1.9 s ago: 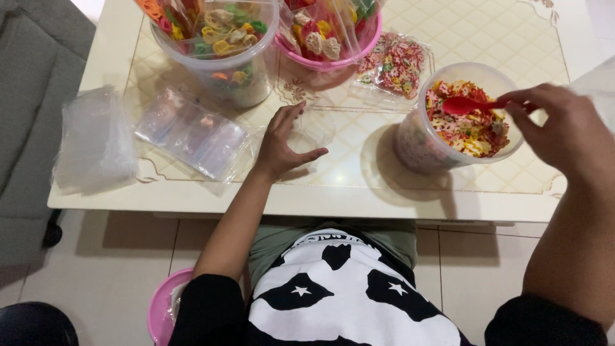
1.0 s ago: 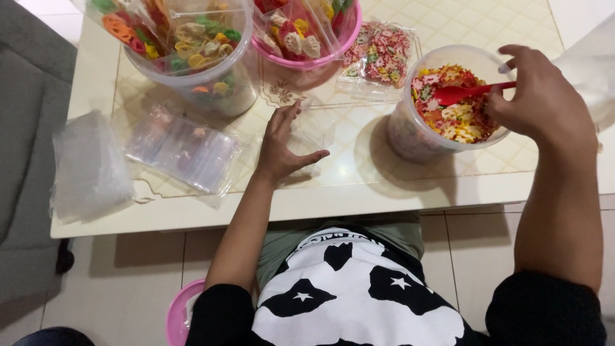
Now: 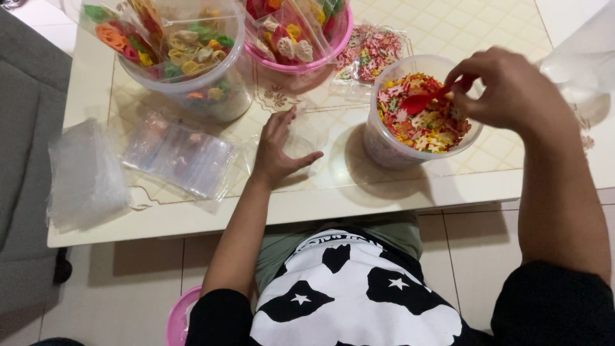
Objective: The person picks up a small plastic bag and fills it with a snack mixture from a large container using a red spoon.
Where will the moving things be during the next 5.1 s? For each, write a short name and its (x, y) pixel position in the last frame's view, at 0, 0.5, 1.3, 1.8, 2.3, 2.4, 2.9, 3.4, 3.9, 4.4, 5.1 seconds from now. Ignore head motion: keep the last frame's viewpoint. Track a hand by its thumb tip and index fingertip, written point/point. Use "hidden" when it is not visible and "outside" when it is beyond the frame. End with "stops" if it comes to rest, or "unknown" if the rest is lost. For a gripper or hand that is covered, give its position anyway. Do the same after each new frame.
red plastic spoon: (430, 98) (425, 107) (425, 110) (425, 102) (428, 88) (417, 83) (335, 113) (446, 72) (418, 90) (423, 94) (432, 89)
right hand: (460, 97)/(448, 87) (448, 103)/(439, 100) (442, 115)/(433, 106) (452, 100)/(443, 96) (463, 89)/(452, 84) (451, 82)/(441, 74) (350, 111)/(347, 105) (470, 73)/(467, 69) (437, 94)/(430, 86) (449, 94)/(443, 90) (457, 91)/(454, 86)

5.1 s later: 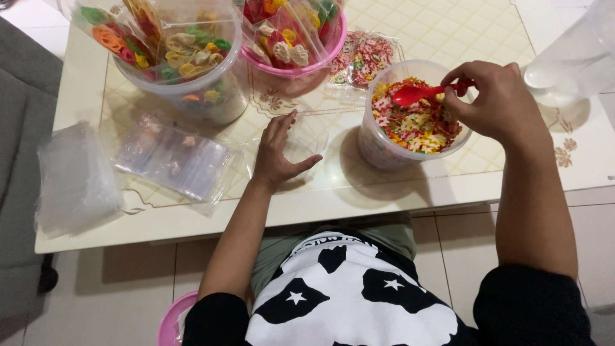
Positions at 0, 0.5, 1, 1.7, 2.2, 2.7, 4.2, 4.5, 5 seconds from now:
red plastic spoon: (425, 92) (402, 93) (401, 97) (421, 102) (429, 99) (376, 100) (414, 107) (412, 105) (411, 110)
right hand: (449, 95)/(446, 90) (421, 98)/(420, 90) (419, 101)/(414, 92) (442, 103)/(435, 98) (448, 101)/(444, 97) (403, 97)/(391, 91) (434, 107)/(429, 102) (438, 105)/(430, 99) (433, 108)/(430, 102)

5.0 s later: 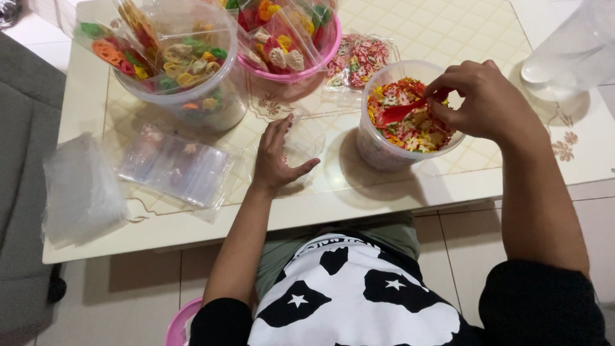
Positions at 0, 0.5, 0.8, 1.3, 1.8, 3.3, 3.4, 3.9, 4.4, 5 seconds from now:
red plastic spoon: (409, 108) (417, 110) (418, 109) (368, 99) (399, 74) (351, 106) (336, 112) (414, 91) (400, 114) (402, 114)
right hand: (432, 105)/(428, 99) (442, 107)/(432, 104) (445, 104)/(438, 102) (393, 94)/(383, 89) (419, 77)/(420, 68) (368, 103)/(366, 99) (352, 113)/(349, 104) (431, 87)/(437, 85) (413, 112)/(414, 105) (415, 109)/(417, 106)

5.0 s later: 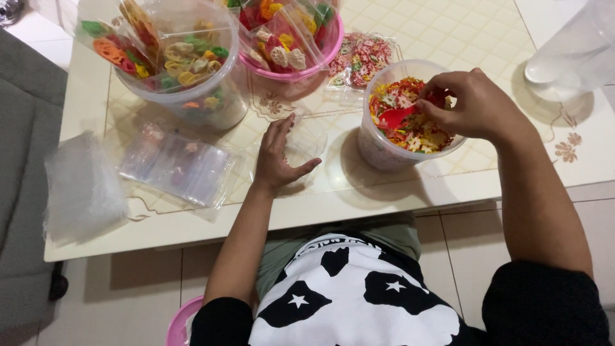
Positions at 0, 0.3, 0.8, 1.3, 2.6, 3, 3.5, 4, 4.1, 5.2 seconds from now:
red plastic spoon: (407, 111) (410, 113) (406, 116) (411, 113) (419, 98) (341, 105) (415, 83) (404, 103) (405, 103) (397, 110)
right hand: (420, 106)/(423, 104) (420, 109)/(422, 104) (418, 114)/(421, 110) (430, 106)/(429, 105) (439, 95)/(438, 92) (350, 105)/(351, 101) (431, 82)/(436, 80) (415, 102)/(419, 95) (418, 100)/(422, 94) (410, 107)/(412, 103)

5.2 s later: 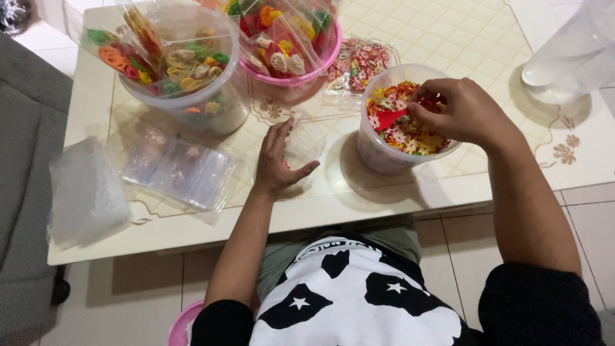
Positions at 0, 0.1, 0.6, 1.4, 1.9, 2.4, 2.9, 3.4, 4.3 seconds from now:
red plastic spoon: (399, 113) (401, 112) (397, 93) (412, 107) (402, 111) (402, 109) (398, 112) (403, 97) (400, 109)
right hand: (411, 110)/(413, 106) (414, 107)/(414, 104) (412, 90)/(415, 86) (423, 105)/(427, 98) (414, 107)/(419, 102) (413, 107)/(419, 103) (410, 107)/(413, 101) (414, 92)/(420, 90) (414, 105)/(416, 100)

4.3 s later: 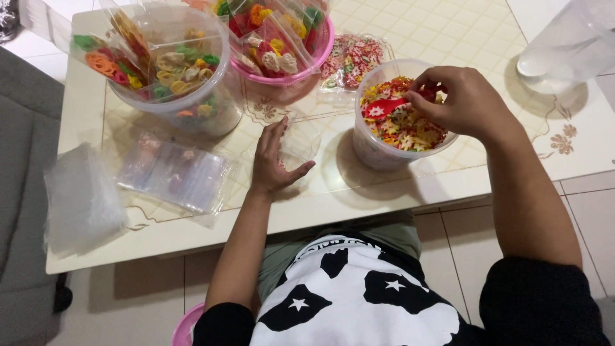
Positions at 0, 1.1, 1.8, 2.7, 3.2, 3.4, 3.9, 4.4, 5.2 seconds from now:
red plastic spoon: (396, 103) (384, 79) (404, 108) (394, 114) (400, 115) (401, 113) (407, 118) (403, 119) (392, 100)
right hand: (410, 99)/(412, 94) (396, 75)/(400, 72) (412, 104)/(419, 99) (404, 110)/(406, 103) (411, 108)/(416, 106) (412, 108)/(415, 106) (415, 114)/(423, 109) (412, 117)/(417, 111) (400, 94)/(413, 94)

